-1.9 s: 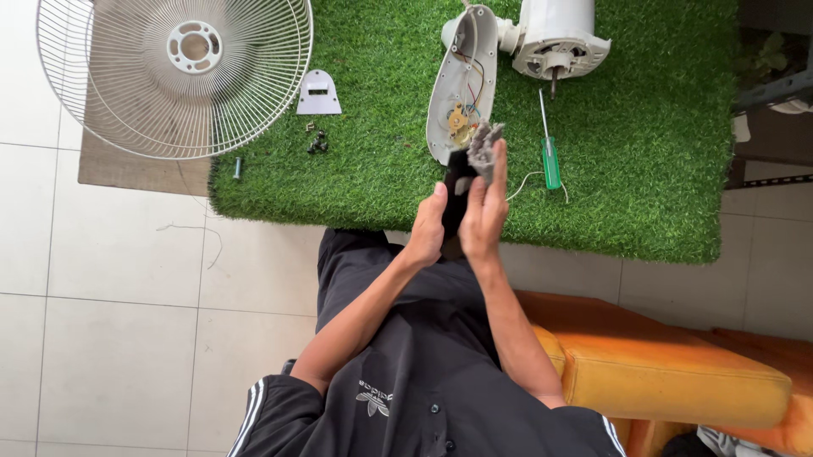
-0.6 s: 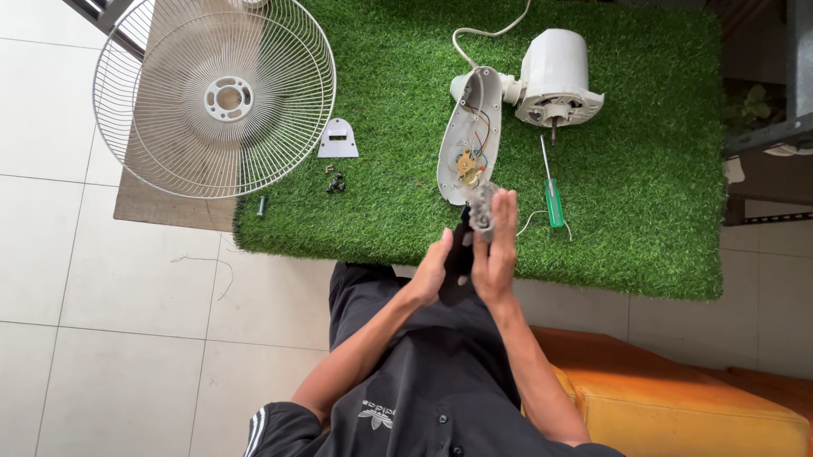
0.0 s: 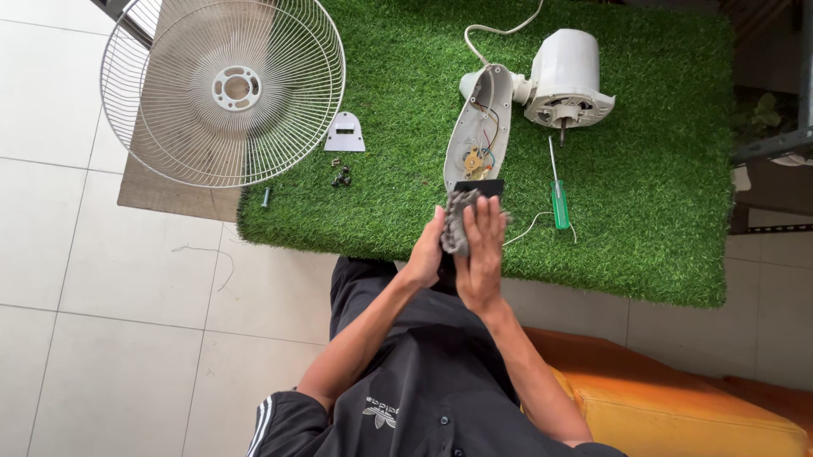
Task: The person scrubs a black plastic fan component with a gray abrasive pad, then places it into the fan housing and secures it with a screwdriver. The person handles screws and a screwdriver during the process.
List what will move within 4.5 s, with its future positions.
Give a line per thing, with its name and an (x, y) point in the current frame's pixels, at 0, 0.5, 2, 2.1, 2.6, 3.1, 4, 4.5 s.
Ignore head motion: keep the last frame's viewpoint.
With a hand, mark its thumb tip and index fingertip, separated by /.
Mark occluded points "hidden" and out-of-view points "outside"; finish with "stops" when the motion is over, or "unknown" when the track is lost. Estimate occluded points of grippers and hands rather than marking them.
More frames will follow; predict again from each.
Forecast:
black plastic plate with cutouts: (465, 228) (462, 231) (471, 250) (467, 252) (456, 248) (455, 236) (444, 180) (442, 159)
gray abrasive pad: (460, 221) (461, 221) (497, 204) (483, 206) (465, 198) (480, 192) (475, 210) (478, 209)
left hand: (437, 211)/(469, 209) (438, 210)/(469, 212) (457, 223)/(487, 235) (460, 220)/(488, 237) (449, 215)/(480, 225) (434, 208)/(464, 216) (402, 172)/(443, 164) (391, 168)/(458, 130)
right hand: (457, 240)/(470, 207) (457, 237)/(480, 201) (499, 211)/(496, 185) (485, 216)/(485, 186) (464, 209)/(471, 178) (483, 210)/(495, 173) (466, 230)/(488, 195) (469, 236)/(498, 199)

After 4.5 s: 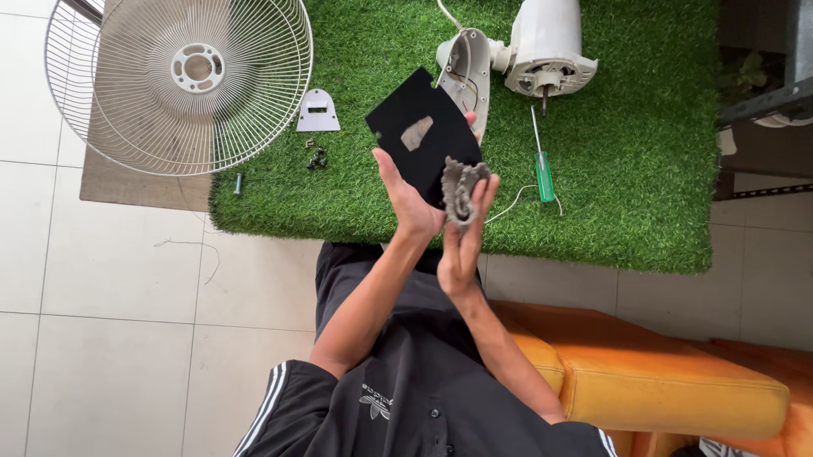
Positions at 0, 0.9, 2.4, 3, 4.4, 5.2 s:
black plastic plate with cutouts: (424, 140) (433, 148) (460, 172) (452, 170) (457, 210) (459, 189)
gray abrasive pad: (464, 190) (444, 205) (463, 188) (446, 190) (489, 151) (454, 169)
left hand: (371, 150)/(440, 108) (381, 154)/(452, 113) (418, 167)/(470, 154) (405, 156)/(471, 155) (434, 179)/(477, 182) (450, 164)/(447, 146)
right hand: (456, 219)/(484, 179) (445, 228)/(457, 189) (455, 212)/(484, 169) (446, 215)/(461, 175) (480, 185)/(511, 139) (475, 187)/(473, 159)

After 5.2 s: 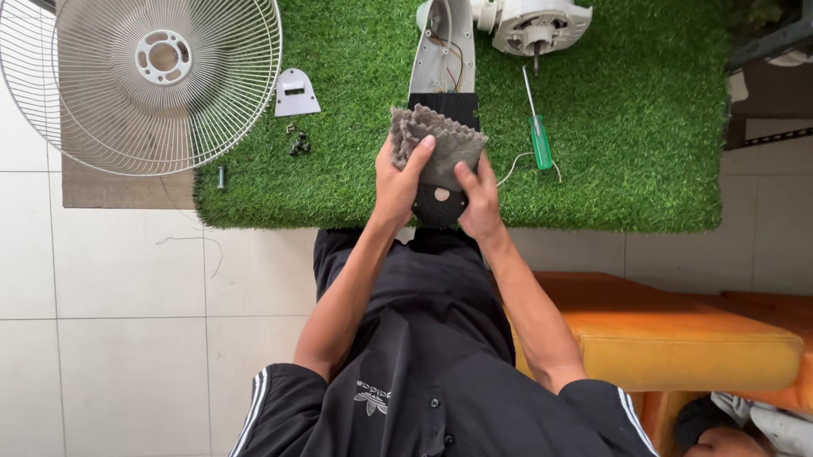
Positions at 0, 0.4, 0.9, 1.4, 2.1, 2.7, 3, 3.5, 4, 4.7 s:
black plastic plate with cutouts: (442, 165) (448, 151) (449, 143) (454, 142) (455, 184) (448, 191) (462, 192) (473, 186) (456, 187) (445, 187)
gray abrasive pad: (436, 145) (444, 138) (434, 136) (445, 167) (442, 131) (437, 120) (473, 153) (462, 130) (444, 130) (421, 136)
left hand: (430, 139)/(426, 120) (463, 180)/(465, 140) (452, 173)/(462, 138) (461, 205)/(470, 160) (458, 164)/(449, 115) (457, 152)/(449, 101) (487, 180)/(497, 137) (476, 163)/(484, 117) (461, 152)/(461, 104) (430, 167)/(423, 123)
right hand: (459, 161)/(455, 132) (494, 148)/(456, 133) (484, 138)/(451, 127) (498, 141)/(450, 132) (493, 173)/(452, 152) (483, 182)/(443, 167) (500, 178)/(474, 154) (506, 181)/(469, 165) (479, 185)/(479, 212) (477, 165)/(461, 193)

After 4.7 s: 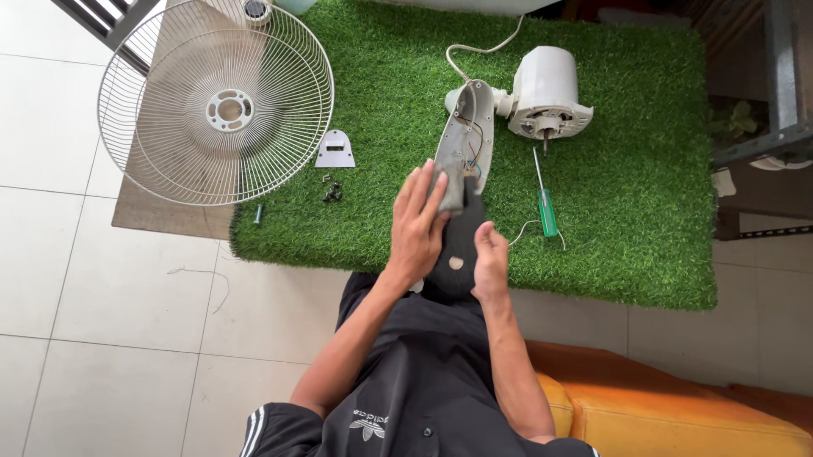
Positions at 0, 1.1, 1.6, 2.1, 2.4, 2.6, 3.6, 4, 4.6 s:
black plastic plate with cutouts: (457, 236) (456, 203) (447, 212) (473, 220) (460, 230) (473, 226) (484, 219) (469, 228) (468, 229)
gray abrasive pad: (441, 188) (436, 163) (437, 213) (467, 193) (449, 167) (462, 185) (458, 203) (445, 174) (452, 165)
left hand: (446, 216)/(444, 177) (436, 188)/(434, 147) (443, 238)/(447, 203) (469, 218)/(480, 184) (456, 194)/(460, 159) (465, 207)/(472, 174) (467, 230)/(450, 187) (444, 197)/(437, 157) (446, 194)/(441, 153)
right hand: (488, 219)/(471, 243) (474, 199)/(444, 187) (477, 215)/(449, 197) (506, 219)/(473, 199) (492, 229)/(461, 215) (508, 223)/(474, 208) (493, 221)/(484, 211) (478, 229)/(467, 224) (479, 231)/(470, 223)

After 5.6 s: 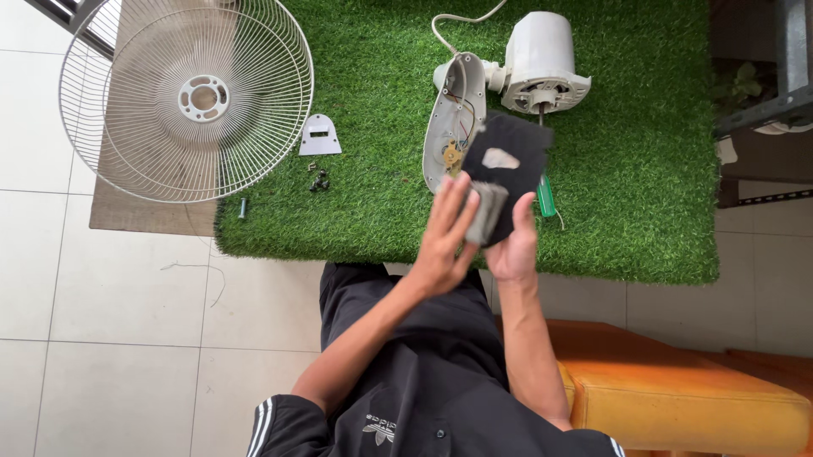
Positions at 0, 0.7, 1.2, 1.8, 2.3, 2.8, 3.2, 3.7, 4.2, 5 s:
black plastic plate with cutouts: (500, 175) (485, 189) (487, 178) (476, 157) (462, 160) (470, 172) (475, 168) (482, 165) (481, 162) (471, 191)
gray abrasive pad: (479, 212) (459, 201) (460, 199) (464, 194) (449, 182) (459, 190) (470, 213) (478, 220) (481, 232) (437, 198)
left hand: (474, 238)/(476, 192) (457, 228)/(460, 187) (460, 229)/(462, 189) (467, 223)/(471, 183) (459, 210)/(459, 170) (466, 219)/(469, 180) (476, 241)/(481, 201) (483, 247)/(492, 208) (490, 262)/(499, 224) (436, 215)/(460, 194)
right hand: (536, 196)/(504, 167) (515, 206)/(476, 181) (517, 195)/(481, 175) (515, 165)/(468, 159) (503, 172)/(465, 161) (509, 184)/(474, 168) (517, 178)/(468, 185) (527, 180)/(477, 161) (526, 182)/(478, 164) (473, 196)/(506, 165)

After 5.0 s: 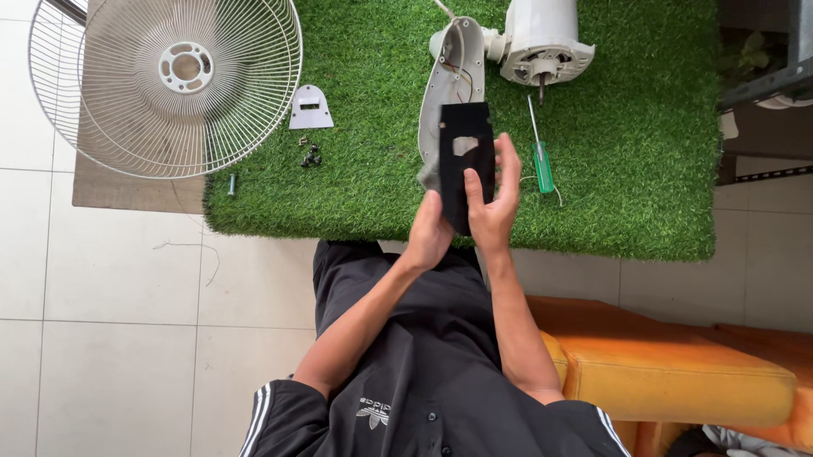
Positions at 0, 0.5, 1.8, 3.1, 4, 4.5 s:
black plastic plate with cutouts: (466, 165) (445, 170) (445, 181) (480, 178) (499, 180) (525, 162)
gray abrasive pad: (431, 173) (441, 139) (428, 149) (440, 166) (469, 160) (489, 173)
left hand: (430, 190)/(455, 168) (401, 169)/(439, 131) (412, 181)/(435, 145) (440, 195)/(446, 161) (464, 190)/(467, 147) (480, 201)/(483, 157)
right hand: (469, 170)/(503, 137) (433, 218)/(471, 157) (427, 227)/(451, 162) (456, 190)/(480, 148) (470, 200)/(504, 159) (503, 174)/(545, 141)

